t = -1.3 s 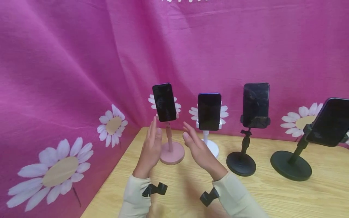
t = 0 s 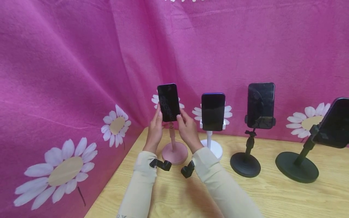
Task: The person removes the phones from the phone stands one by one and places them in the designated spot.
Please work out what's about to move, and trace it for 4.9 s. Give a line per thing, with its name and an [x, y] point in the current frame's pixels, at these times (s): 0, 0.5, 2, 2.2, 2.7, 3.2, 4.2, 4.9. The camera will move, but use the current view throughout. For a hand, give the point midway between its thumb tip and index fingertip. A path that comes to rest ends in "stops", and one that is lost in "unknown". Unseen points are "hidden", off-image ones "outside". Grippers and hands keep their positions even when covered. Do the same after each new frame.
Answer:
purple-edged smartphone: [169, 102] [170, 103] [171, 111] [174, 115] [194, 123] [222, 129] [247, 136] [248, 135]
pink phone stand: [173, 136] [172, 136] [174, 146] [176, 150] [188, 161] [202, 166] [238, 176] [238, 175]
left hand: [164, 107] [165, 110] [167, 118] [170, 123] [186, 133] [209, 138] [235, 147] [236, 148]
right hand: [180, 111] [181, 112] [183, 120] [186, 124] [204, 135] [225, 142] [255, 151] [256, 150]

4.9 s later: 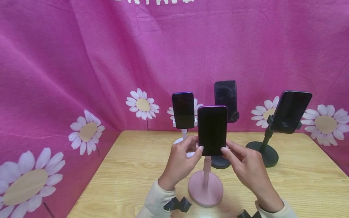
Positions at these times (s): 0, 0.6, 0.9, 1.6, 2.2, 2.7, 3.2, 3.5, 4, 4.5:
left hand: [204, 143] [202, 144] [202, 146] [199, 145] [197, 146] [196, 146] [196, 145] [197, 146] stops
right hand: [221, 143] [218, 128] [210, 127] [211, 126] [213, 127] [212, 127] [214, 129] [214, 131] [212, 132] [212, 132]

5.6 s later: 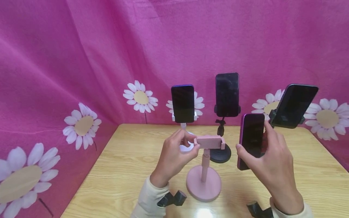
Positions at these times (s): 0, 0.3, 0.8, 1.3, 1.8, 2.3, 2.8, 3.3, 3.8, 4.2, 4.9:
purple-edged smartphone: [251, 141] [256, 150] [253, 169] [252, 182] [252, 187] stops
pink phone stand: [206, 163] [205, 163] [205, 163] [205, 163] [205, 163] [205, 163] [206, 164] [206, 163] [203, 163] [184, 159] [156, 146]
left hand: [198, 142] [198, 142] [198, 142] [198, 141] [198, 142] [198, 142] [198, 141] [200, 142] [196, 142] [176, 138] [145, 127]
right hand: [250, 132] [253, 140] [250, 157] [246, 170] [245, 175] [246, 175] [244, 178] stops

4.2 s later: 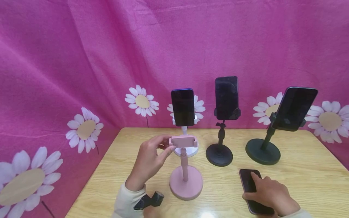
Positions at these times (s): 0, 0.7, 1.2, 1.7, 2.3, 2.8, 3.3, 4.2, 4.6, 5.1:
pink phone stand: [184, 162] [156, 149] [150, 141] [148, 137] [149, 133] stops
left hand: [176, 141] [146, 130] [140, 123] [139, 118] [140, 114] [140, 115] [141, 115] [141, 117] [149, 121] [165, 121]
right hand: [246, 182] [247, 183] [246, 183] [247, 183] [247, 184] [247, 183] [247, 184] [245, 176] [228, 159] [206, 139]

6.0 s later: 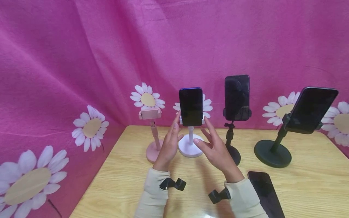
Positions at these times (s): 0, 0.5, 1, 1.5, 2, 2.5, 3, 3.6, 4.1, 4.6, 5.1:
blue-edged smartphone: [191, 107] [191, 107] [191, 107] [192, 108] [193, 112] [197, 119] [200, 127] [201, 133] stops
white phone stand: [191, 135] [191, 135] [191, 135] [190, 137] [191, 142] [193, 149] [194, 157] [197, 163] [197, 164] [197, 165] [192, 167]
left hand: [181, 117] [181, 117] [181, 117] [181, 117] [183, 118] [189, 125] [194, 135] [195, 142] [195, 144] stops
right hand: [200, 128] [200, 127] [201, 126] [202, 126] [203, 127] [208, 129] [209, 138] [211, 145] [211, 146] [207, 129] [195, 126]

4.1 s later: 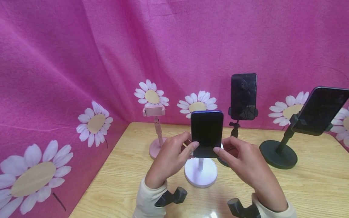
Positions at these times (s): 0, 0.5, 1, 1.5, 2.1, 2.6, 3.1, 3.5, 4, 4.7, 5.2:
left hand: [199, 143] [199, 144] [197, 144] [195, 147] [194, 148] stops
right hand: [216, 145] [212, 128] [200, 124] [200, 124] [201, 124] [200, 125] [202, 126] [202, 126] [201, 127] [203, 128] [199, 130]

